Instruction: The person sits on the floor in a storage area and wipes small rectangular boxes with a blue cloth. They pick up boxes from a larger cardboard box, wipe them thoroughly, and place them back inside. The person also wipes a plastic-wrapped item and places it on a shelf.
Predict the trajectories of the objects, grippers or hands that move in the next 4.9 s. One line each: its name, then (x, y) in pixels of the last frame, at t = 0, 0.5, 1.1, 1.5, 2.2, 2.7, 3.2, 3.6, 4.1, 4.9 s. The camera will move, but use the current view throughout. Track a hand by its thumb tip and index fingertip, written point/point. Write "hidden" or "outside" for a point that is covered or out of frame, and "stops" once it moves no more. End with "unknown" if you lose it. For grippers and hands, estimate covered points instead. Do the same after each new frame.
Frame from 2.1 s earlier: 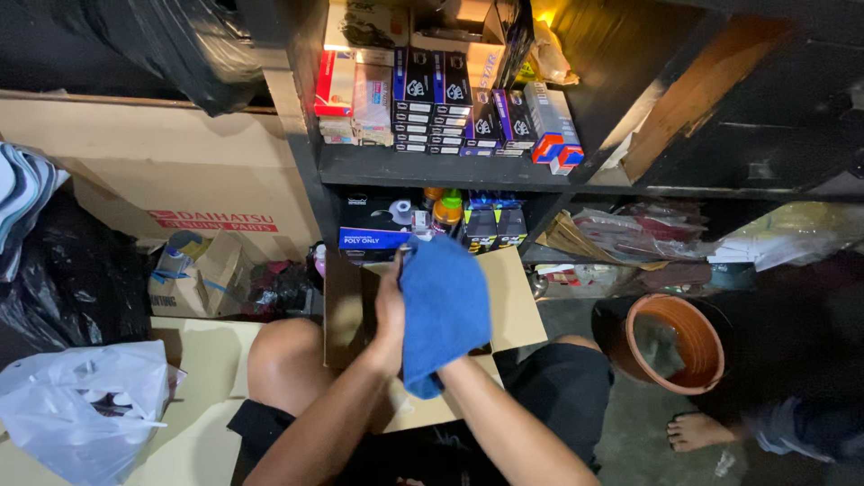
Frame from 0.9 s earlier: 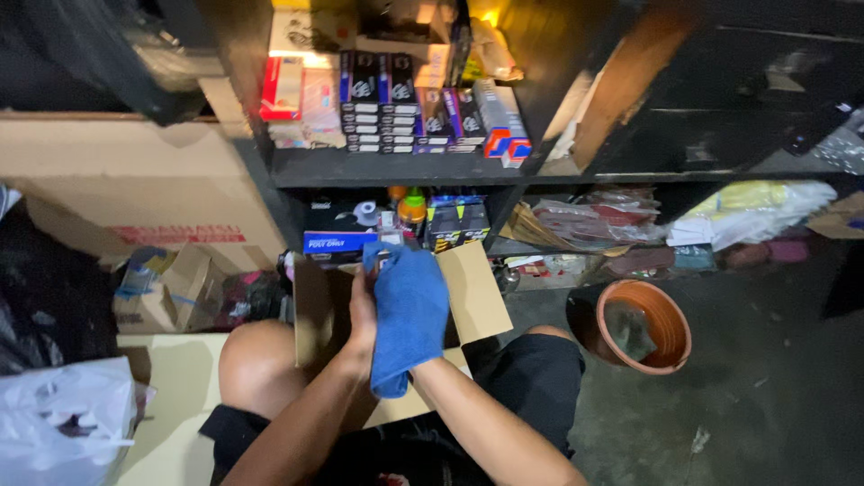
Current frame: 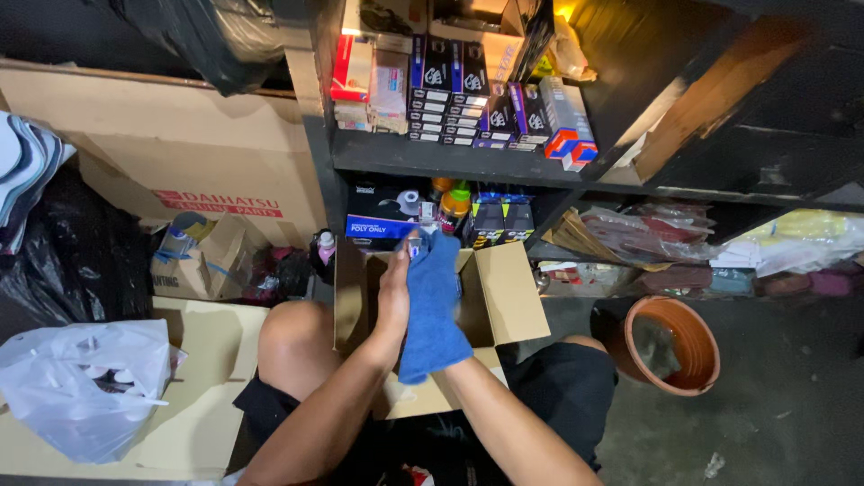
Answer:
blue cloth: (433, 305) (442, 253) (451, 269) (446, 274) (451, 285) (475, 293) (475, 290) (460, 302) (442, 307) (454, 311)
small black and purple boxes: (414, 250) (417, 284) (418, 285) (416, 292) (417, 296) (434, 293) (435, 263) (419, 256) (408, 236) (424, 254)
left hand: (400, 253)/(420, 241) (421, 257)/(430, 265) (420, 258)/(434, 265) (418, 262)/(433, 270) (418, 265)/(430, 272) (435, 273)/(445, 285) (435, 234)/(444, 230) (416, 223)/(426, 224) (408, 206)/(419, 205) (391, 216)/(417, 202)
right hand: (418, 246)/(423, 240) (423, 232)/(420, 214) (416, 260)/(416, 240) (411, 253)/(412, 242) (411, 258)/(410, 247) (430, 261)/(426, 249) (459, 256)/(436, 241) (451, 258)/(425, 240) (416, 269)/(410, 242) (412, 268)/(416, 238)

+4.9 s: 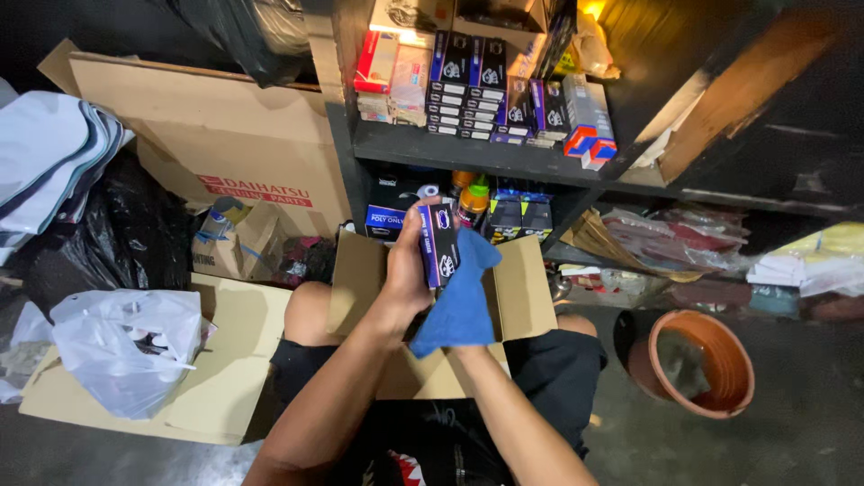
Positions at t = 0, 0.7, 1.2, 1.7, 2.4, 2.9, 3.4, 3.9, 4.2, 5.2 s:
blue cloth: (462, 300) (463, 296) (473, 286) (466, 288) (468, 290) (471, 288) (475, 274) (469, 297) (464, 268) (448, 289)
small black and purple boxes: (439, 243) (425, 235) (423, 238) (425, 239) (426, 245) (423, 239) (429, 230) (425, 236) (437, 224) hidden
left hand: (409, 204)/(436, 193) (415, 201)/(414, 191) (407, 212)/(409, 208) (411, 215)/(419, 214) (410, 219)/(421, 220) (413, 221)/(418, 221) (403, 217)/(415, 207) (398, 218)/(427, 206) (426, 223)/(446, 200) (426, 243)/(451, 236)
right hand: (425, 255)/(431, 226) (433, 252)/(438, 228) (442, 243)/(446, 221) (446, 247)/(450, 227) (440, 256)/(445, 229) (440, 268)/(446, 240) (445, 252)/(445, 243) (443, 270)/(449, 253) (430, 266)/(433, 226) (411, 292)/(428, 242)

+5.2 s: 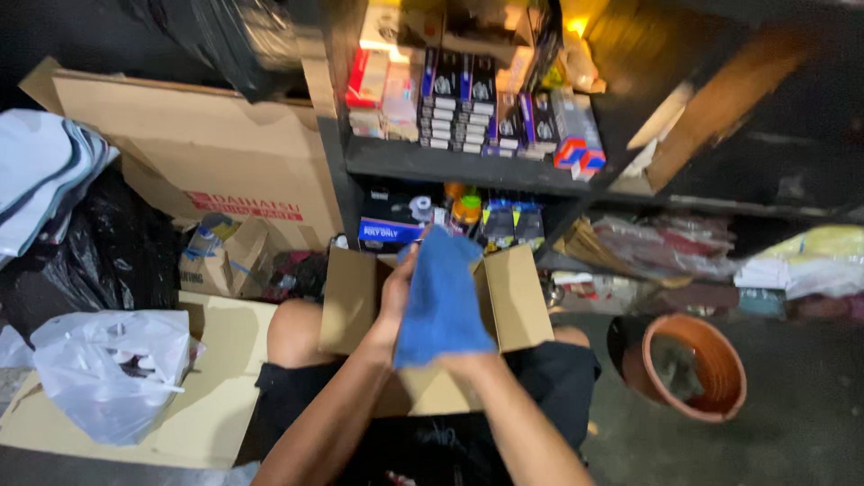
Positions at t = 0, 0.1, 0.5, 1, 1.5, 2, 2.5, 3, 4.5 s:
blue cloth: (443, 300) (449, 284) (453, 274) (470, 263) (462, 291) (430, 299) (434, 287) (442, 283) (454, 298)
small black and purple boxes: hidden hidden hidden (432, 276) (432, 235) (413, 214) (416, 220) (424, 231) (422, 240)
left hand: (418, 253)/(444, 245) (425, 254)/(452, 252) (424, 255)/(448, 247) (442, 243)/(454, 245) (431, 232)/(418, 208) (409, 228)/(419, 203) (413, 232)/(428, 207) (431, 231)/(426, 212) (413, 213)/(410, 200)
right hand: (406, 303)/(421, 253) (408, 297)/(414, 254) (425, 276)/(430, 240) (463, 243)/(463, 232) (443, 257)/(434, 235) (415, 294)/(433, 241) (417, 291)/(434, 241) (425, 289)/(426, 260) (432, 269)/(440, 229)

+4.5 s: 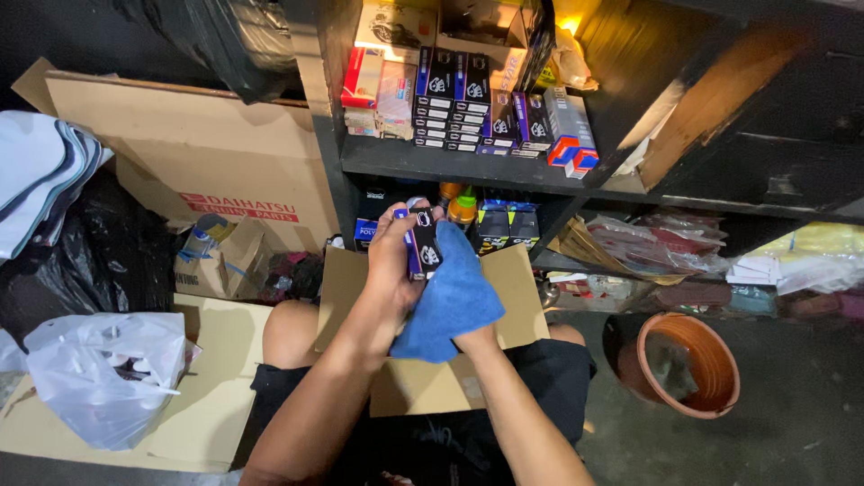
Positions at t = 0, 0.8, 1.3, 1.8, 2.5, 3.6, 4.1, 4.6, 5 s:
blue cloth: (452, 300) (466, 284) (456, 301) (438, 313) (439, 299) (451, 297) (460, 252) (475, 243) (477, 253)
small black and purple boxes: (421, 243) (447, 230) (438, 236) (426, 242) (421, 233) (427, 234) (445, 206) (449, 201) (427, 197)
left hand: (413, 216)/(409, 203) (443, 236)/(440, 215) (434, 242)/(432, 217) (424, 234)/(432, 205) (417, 229)/(434, 201) (413, 219)/(440, 192) (414, 200)/(417, 176) (429, 203)/(428, 178) (393, 191)/(392, 166)
right hand: (431, 271)/(439, 232) (433, 278)/(453, 230) (424, 287)/(446, 241) (416, 288)/(443, 232) (416, 273)/(434, 220) (414, 275)/(438, 231) (474, 242)/(474, 224) (495, 223)/(488, 208) (521, 207)/(487, 190)

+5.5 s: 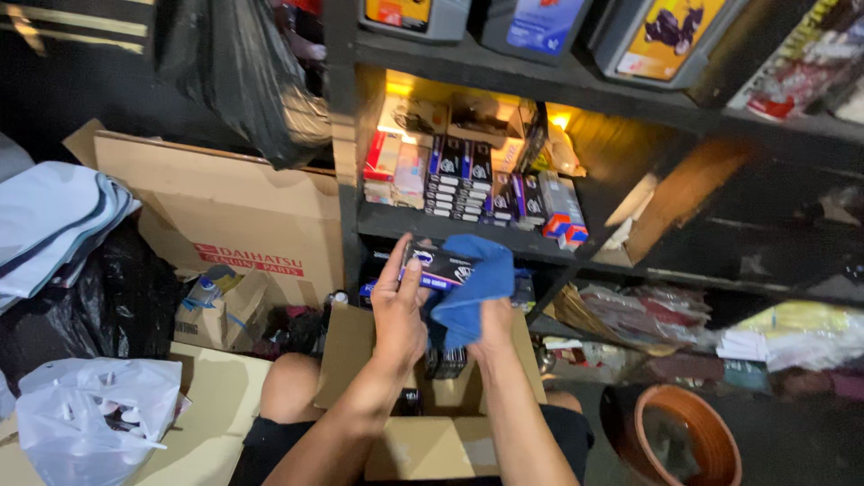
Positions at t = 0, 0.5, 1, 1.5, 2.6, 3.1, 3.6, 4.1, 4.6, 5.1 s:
blue cloth: (475, 281) (473, 301) (455, 319) (474, 294) (479, 341) (495, 307) (492, 306) (481, 331) (470, 337) (467, 338)
small black and purple boxes: (440, 267) (444, 271) (431, 292) (450, 270) (460, 313) (450, 314) (456, 316) (453, 305) (463, 297) (455, 293)
left hand: (417, 264)/(410, 237) (433, 279)/(429, 253) (430, 274)/(435, 253) (439, 303)/(456, 276) (484, 335)/(467, 285) (467, 327)/(452, 286) (467, 324)/(455, 287) (476, 310)/(451, 274) (452, 313)/(475, 275) (447, 307)/(468, 275)
right hand: (473, 274)/(469, 251) (469, 290)/(475, 279) (441, 312)/(448, 276) (458, 292)/(469, 259) (482, 301)/(466, 292) (489, 314)/(489, 285) (507, 295)/(487, 285) (470, 289)/(450, 288) (463, 291)/(448, 283) (464, 285)/(441, 282)

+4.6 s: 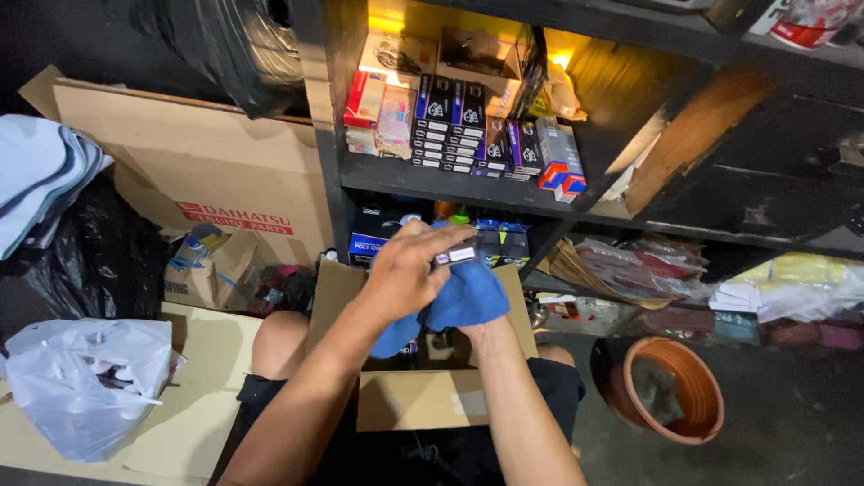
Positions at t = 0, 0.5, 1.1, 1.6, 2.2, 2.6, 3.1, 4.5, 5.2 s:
blue cloth: (464, 294) (462, 296) (446, 323) (464, 304) (465, 217) (461, 216) (455, 215) (453, 314) (511, 288)
small black and purple boxes: (455, 252) (446, 249) (446, 249) (464, 221) (478, 115) (474, 103) (473, 103) (477, 95) (477, 95)
left hand: (444, 270)/(467, 229) (438, 264)/(460, 229) (435, 265)/(458, 232) (459, 254)/(483, 223) (467, 159)/(461, 86) (454, 141)/(456, 94) (458, 127)/(462, 100) (463, 283)/(464, 280) (427, 304)/(429, 301)
right hand: (456, 247)/(441, 238) (458, 241)/(434, 238) (455, 272)/(456, 258) (486, 250)/(485, 216) (489, 138)/(499, 103) (487, 137)/(491, 113) (474, 146)/(498, 119) (494, 255)/(479, 246) (531, 255)/(518, 246)

